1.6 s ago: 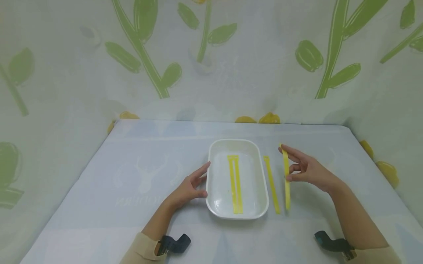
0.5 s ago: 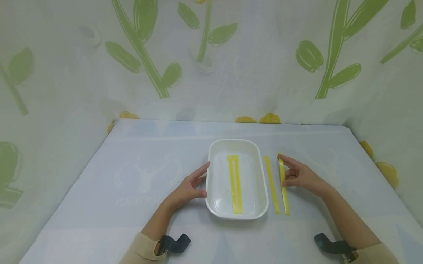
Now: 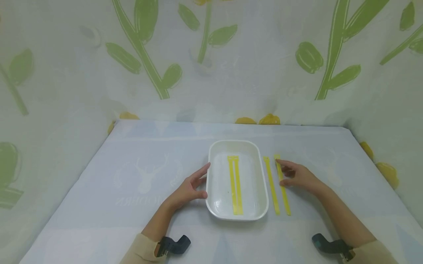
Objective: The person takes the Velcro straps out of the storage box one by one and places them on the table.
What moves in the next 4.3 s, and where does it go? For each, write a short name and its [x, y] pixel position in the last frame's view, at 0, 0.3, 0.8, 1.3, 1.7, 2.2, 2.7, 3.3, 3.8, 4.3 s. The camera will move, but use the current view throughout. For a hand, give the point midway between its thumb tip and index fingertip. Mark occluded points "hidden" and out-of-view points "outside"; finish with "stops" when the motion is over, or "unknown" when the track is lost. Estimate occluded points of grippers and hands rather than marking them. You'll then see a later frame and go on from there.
yellow Velcro strap: [283, 186] [282, 186] [281, 187] [281, 187] [276, 169] stops
yellow Velcro strap: [233, 185] [233, 185] [233, 185] [233, 185] [233, 185] [233, 185] [233, 185] [233, 185] [231, 186] [220, 185]
yellow Velcro strap: [239, 185] [239, 185] [239, 185] [239, 185] [239, 185] [239, 185] [239, 185] [239, 185] [235, 186] [225, 186]
right hand: [277, 172] [277, 174] [275, 176] [275, 174] [270, 169] [263, 160] [245, 155] [231, 156] [229, 164] [222, 164]

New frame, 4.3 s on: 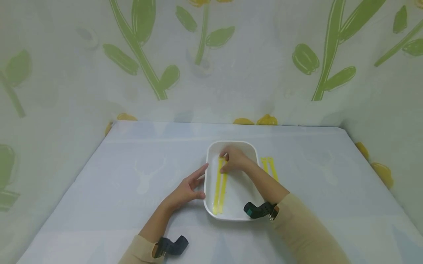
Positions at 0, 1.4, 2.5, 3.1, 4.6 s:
yellow Velcro strap: [217, 186] [212, 183] [220, 175] [220, 165] [250, 151]
right hand: [220, 165] [209, 162] [209, 148] [214, 145] [248, 128]

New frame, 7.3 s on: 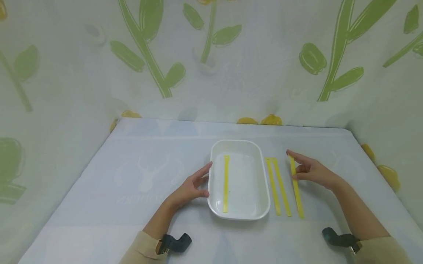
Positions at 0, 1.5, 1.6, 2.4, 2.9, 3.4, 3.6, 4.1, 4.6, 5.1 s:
right hand: [288, 164] [284, 170] [284, 170] [281, 170] [280, 164] [272, 159] [270, 157] [262, 153] [250, 149] [238, 148]

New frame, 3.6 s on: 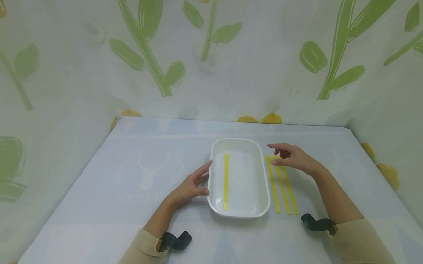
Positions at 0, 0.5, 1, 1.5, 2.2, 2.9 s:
right hand: [270, 155] [262, 152] [250, 148] [238, 146] [234, 145] [225, 153]

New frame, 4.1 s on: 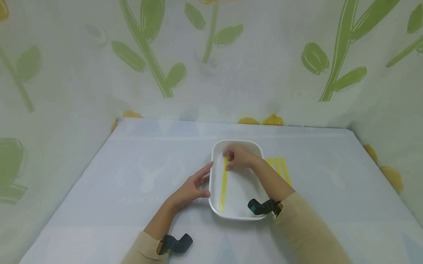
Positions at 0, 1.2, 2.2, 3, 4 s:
yellow Velcro strap: [224, 183] [226, 186] [224, 181] [231, 172] [235, 162]
right hand: [224, 163] [220, 165] [218, 160] [220, 153] [226, 146]

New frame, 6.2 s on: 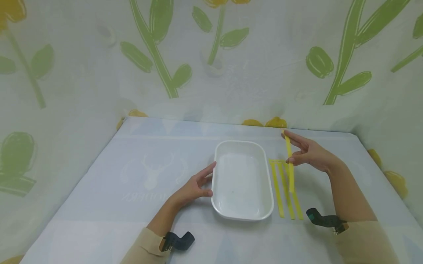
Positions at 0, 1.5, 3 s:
yellow Velcro strap: [290, 162] [304, 190] [303, 191]
right hand: [286, 147] [298, 174] [295, 179]

